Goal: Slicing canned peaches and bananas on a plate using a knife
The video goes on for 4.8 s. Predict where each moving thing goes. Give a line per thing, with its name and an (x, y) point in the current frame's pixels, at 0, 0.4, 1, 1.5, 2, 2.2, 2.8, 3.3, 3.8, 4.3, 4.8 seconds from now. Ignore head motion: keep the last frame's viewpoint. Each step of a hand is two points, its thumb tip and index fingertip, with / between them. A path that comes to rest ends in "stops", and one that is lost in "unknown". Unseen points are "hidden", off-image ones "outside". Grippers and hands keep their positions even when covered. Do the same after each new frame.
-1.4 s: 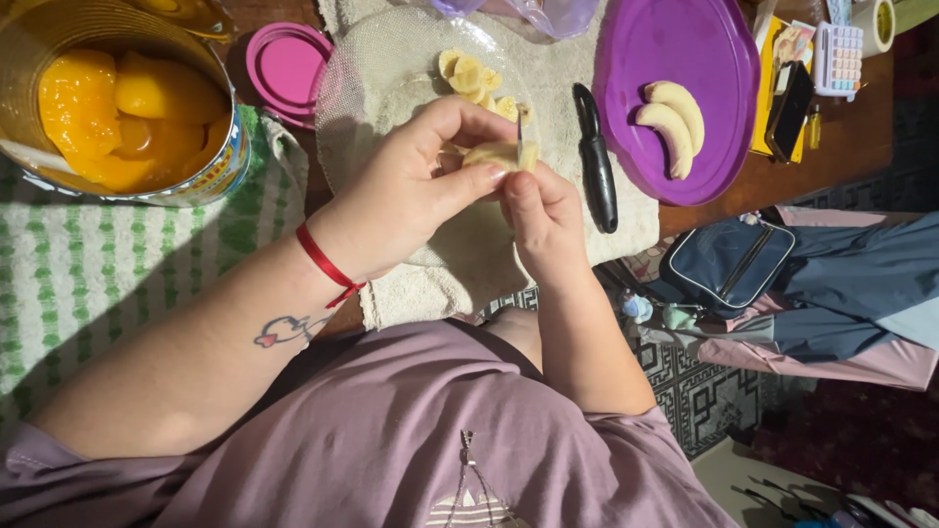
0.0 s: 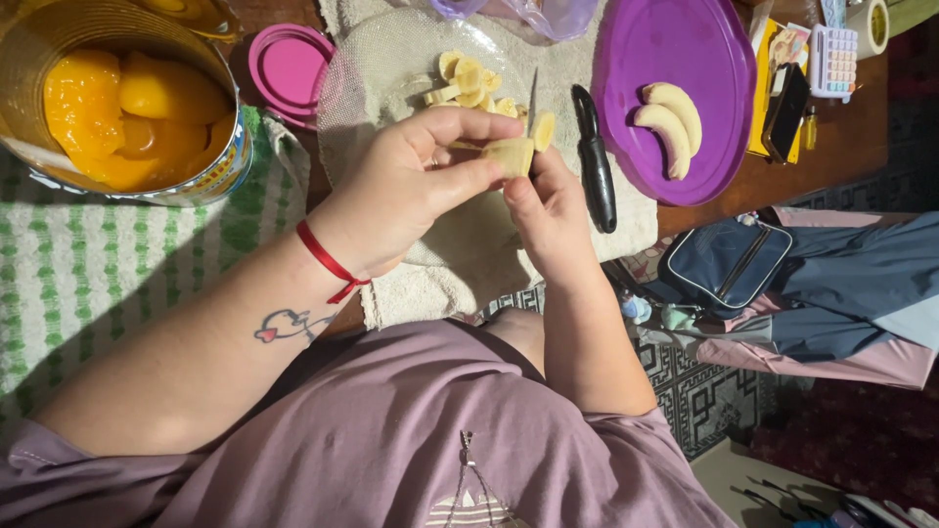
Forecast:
small paring knife: (530, 132) (521, 138) (517, 133) (514, 138) (502, 165) (521, 149) (686, 126) (638, 130) (557, 136) (574, 131) (575, 123)
whole peeled banana: (671, 132) (671, 132) (671, 132) (671, 132) (671, 132) (671, 132) (665, 123) (596, 140) (498, 136) (490, 137) (491, 143)
left hand: (507, 168)/(517, 131) (503, 169)/(514, 137) (508, 169)/(498, 143) (508, 169)/(502, 147) (465, 129)/(476, 110) (444, 104)/(467, 91) (439, 84)/(448, 66) (492, 162)/(509, 117) (497, 143)/(515, 111) (477, 130)/(504, 141) (488, 140)/(501, 170)
right hand: (514, 182)/(494, 148) (514, 177)/(488, 173) (511, 181)/(486, 163) (512, 180)/(485, 178) (518, 156)/(528, 227) (536, 151)/(532, 205) (660, 138)/(681, 142) (584, 163)/(560, 173) (564, 153)/(535, 147) (588, 152)/(566, 150) (579, 148)/(554, 159)

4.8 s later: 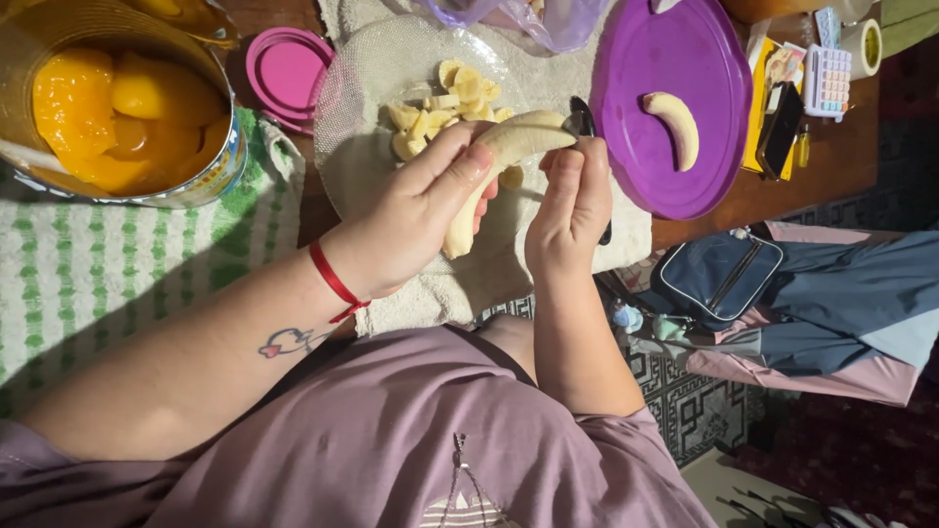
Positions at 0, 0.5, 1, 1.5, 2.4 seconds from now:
small paring knife: (572, 135) (547, 127) (525, 134) (507, 134) (502, 113)
left hand: (484, 149)/(497, 180) (487, 154)/(509, 165) (487, 158)/(510, 173) (478, 156)/(501, 132) (467, 137)/(501, 106)
right hand: (575, 160)/(550, 170) (555, 156)/(527, 136) (540, 171)/(518, 199) (526, 169)/(501, 199) (511, 160)/(496, 185)

